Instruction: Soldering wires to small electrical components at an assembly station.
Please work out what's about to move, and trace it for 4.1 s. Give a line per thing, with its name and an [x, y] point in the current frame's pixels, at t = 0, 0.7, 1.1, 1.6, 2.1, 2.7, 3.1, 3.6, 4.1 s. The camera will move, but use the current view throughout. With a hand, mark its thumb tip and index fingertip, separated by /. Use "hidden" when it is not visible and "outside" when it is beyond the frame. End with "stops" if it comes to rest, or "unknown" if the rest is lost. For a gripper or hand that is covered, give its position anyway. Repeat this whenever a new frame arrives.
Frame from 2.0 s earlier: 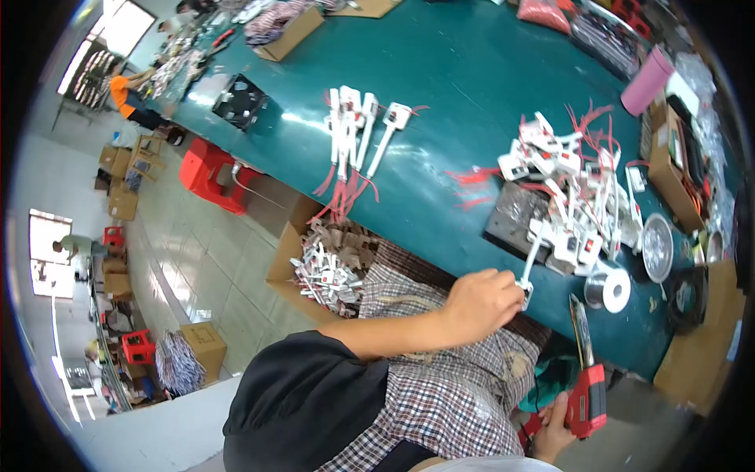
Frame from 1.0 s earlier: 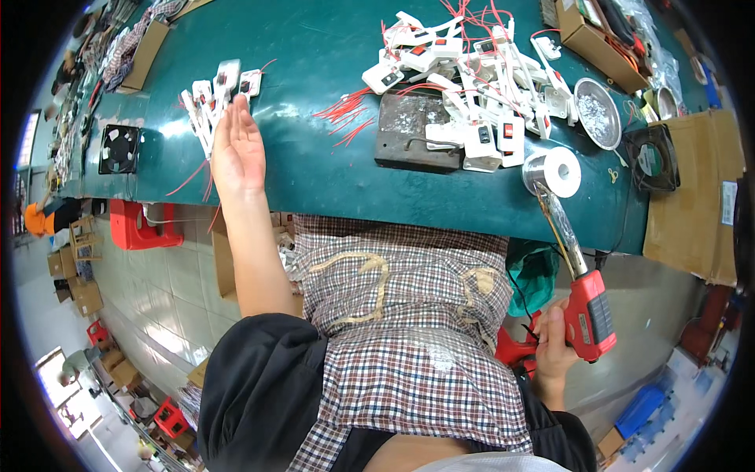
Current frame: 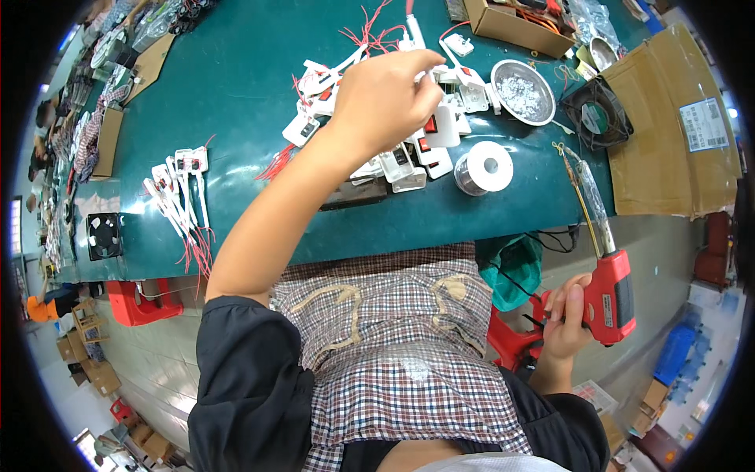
red soldering gun: [609, 286] [495, 195] [447, 197] [421, 218] [409, 218] [437, 215] [436, 226] [445, 234] [531, 298]
white switch housing with stem: [427, 73] [393, 183] [392, 204] [387, 212] [375, 219] [374, 208] [377, 215] stops
left hand: [425, 80]/[436, 67] [384, 162]/[360, 154] [387, 193]/[367, 187] [380, 197]/[366, 190] [373, 212]/[360, 203] [385, 235]/[377, 231] [381, 243]/[373, 240] stops
right hand: [573, 287]/[572, 285] [422, 223]/[470, 193] [411, 230]/[443, 201] [408, 235]/[430, 215] [393, 245]/[412, 219] [397, 233]/[419, 217] [402, 250]/[417, 225] [403, 248]/[421, 223] [484, 329]/[485, 312]

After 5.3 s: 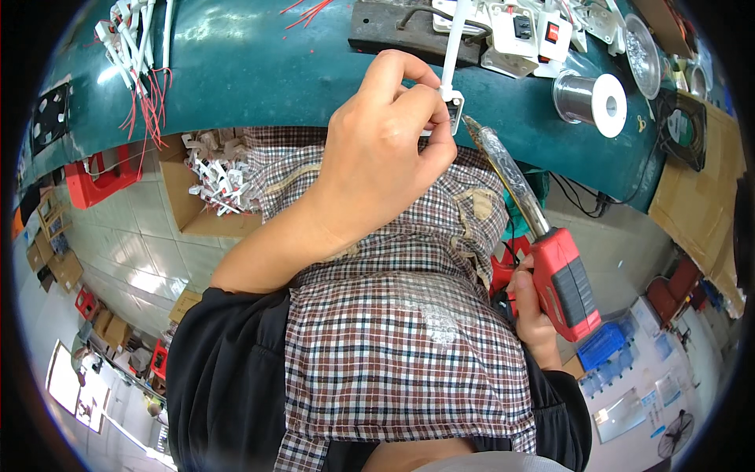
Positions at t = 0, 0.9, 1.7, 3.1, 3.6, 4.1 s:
short red wire: hidden hidden [341, 0] [442, 128] stops

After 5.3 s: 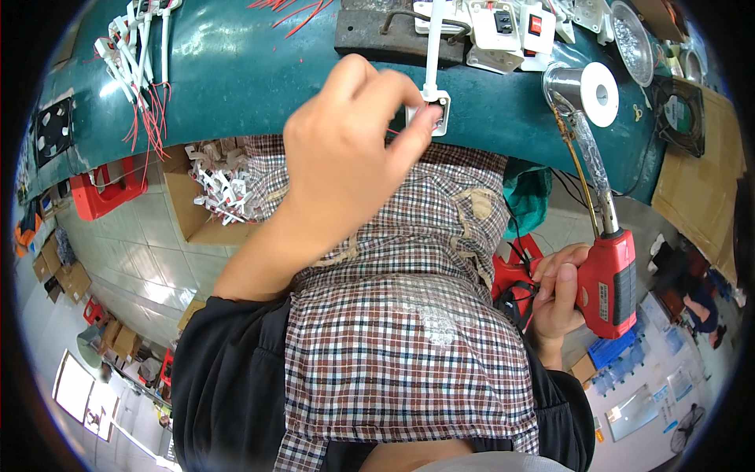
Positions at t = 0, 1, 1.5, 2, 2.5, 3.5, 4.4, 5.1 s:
red soldering gun: [606, 269] [628, 272] [649, 267] [665, 257] [692, 239] [641, 202] [533, 172] [506, 139]
white switch housing with stem: [431, 90] [145, 19] stops
white switch housing with stem: hidden outside outside [592, 12] [609, 137] [527, 114] [489, 118] [432, 94]
left hand: [423, 110]/[412, 101] outside outside outside [521, 26]/[503, 40] [528, 99]/[537, 92] [497, 128]/[479, 123] [431, 81]/[428, 72]
right hand: [563, 264]/[565, 253] [585, 260]/[589, 249] [613, 247]/[619, 234] [628, 227]/[641, 217] [638, 182]/[675, 186] [574, 165]/[609, 159] [490, 152]/[545, 150] [459, 135]/[500, 124]

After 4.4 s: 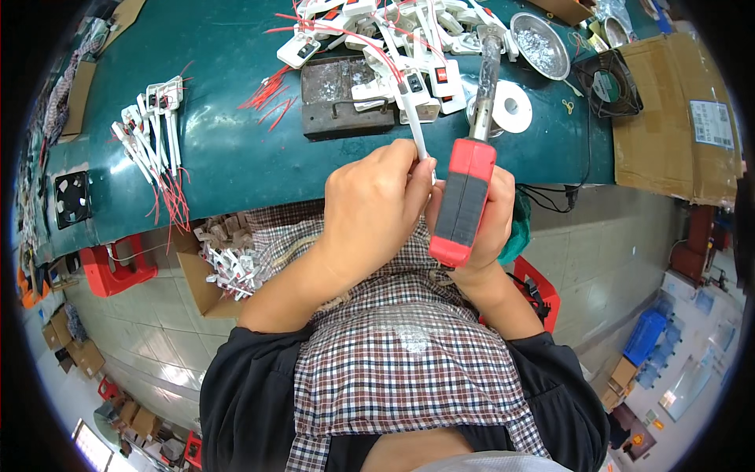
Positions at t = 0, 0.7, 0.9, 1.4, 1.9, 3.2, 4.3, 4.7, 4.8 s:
red soldering gun: [467, 189] [448, 172] [448, 170] [471, 166] [452, 167] [534, 257] [516, 255] [526, 257] [525, 255]
white switch housing with stem: [425, 159] [384, 154] [382, 156] [377, 147] [373, 143] [372, 139] [376, 137] stops
left hand: [428, 165]/[415, 165] [379, 144]/[377, 138] [380, 148]/[369, 137] [393, 179]/[389, 165] [387, 174]/[379, 166] [378, 172]/[370, 166] [383, 171]/[376, 167] stops
right hand: [433, 186]/[467, 168] [413, 181]/[437, 162] [409, 181]/[431, 161] [404, 179]/[437, 154] [402, 185]/[421, 155] [479, 286]/[485, 261] [471, 285]/[476, 267] [479, 282]/[485, 266] [480, 282]/[485, 265]

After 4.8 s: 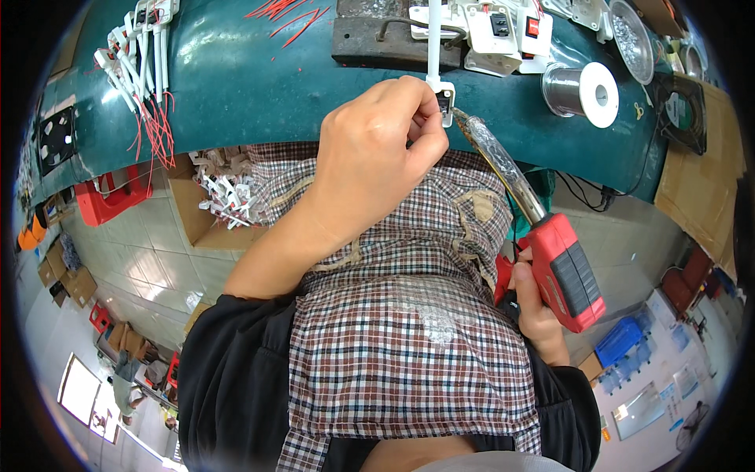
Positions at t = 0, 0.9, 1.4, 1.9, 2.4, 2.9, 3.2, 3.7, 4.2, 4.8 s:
red soldering gun: [559, 257] [571, 264] [568, 263] [558, 256] [553, 251] [557, 256] [554, 253] [574, 262] [596, 264] [612, 265]
white switch housing with stem: [434, 78] [435, 79] [435, 79] [435, 79] [435, 79] [435, 79] [435, 79] [435, 79] [436, 79] [170, 4]
short red wire: [295, 21] [311, 16] [423, 123] [441, 122] [444, 121] [445, 120] [445, 120] [446, 121] [446, 126] hidden
left hand: [433, 122]/[425, 117] [306, 22]/[290, 24] [410, 119]/[399, 116] [431, 130]/[422, 129] stops
right hand: [504, 271]/[515, 255] [520, 270]/[523, 263] [520, 271]/[520, 271] [501, 271]/[513, 253] [497, 266]/[509, 253] [504, 268]/[515, 255] [502, 268]/[512, 254] [523, 265]/[528, 262] [543, 261]/[552, 254] [569, 256]/[574, 247]

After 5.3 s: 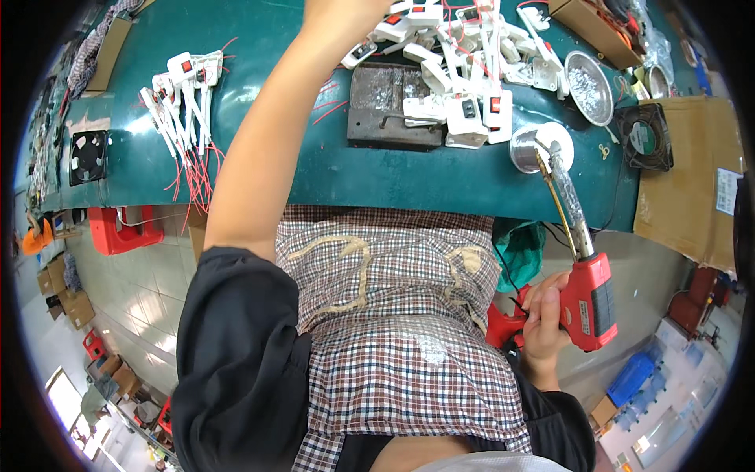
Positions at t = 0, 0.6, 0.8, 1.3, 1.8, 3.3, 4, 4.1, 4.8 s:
red soldering gun: [587, 290] [591, 282] [602, 261] [632, 90] [633, 114] [615, 162] [513, 173] [509, 173] [491, 206]
white switch housing with stem: [387, 24] [383, 8] [415, 36] [446, 183] [441, 198] [438, 187] [446, 162] [444, 163] [426, 166]
left hand: outside outside outside/[415, 3] [464, 180]/[448, 163] [454, 198]/[446, 182] [462, 164]/[444, 153] [460, 157]/[438, 148] [459, 157]/[437, 147] [436, 142]/[418, 135]
right hand: [546, 287]/[551, 281] [550, 280]/[555, 272] [551, 254]/[557, 243] [534, 89]/[571, 62] [544, 116]/[579, 86] [533, 149]/[572, 133] [440, 194]/[498, 166] [440, 194]/[498, 164] [430, 212]/[468, 192]

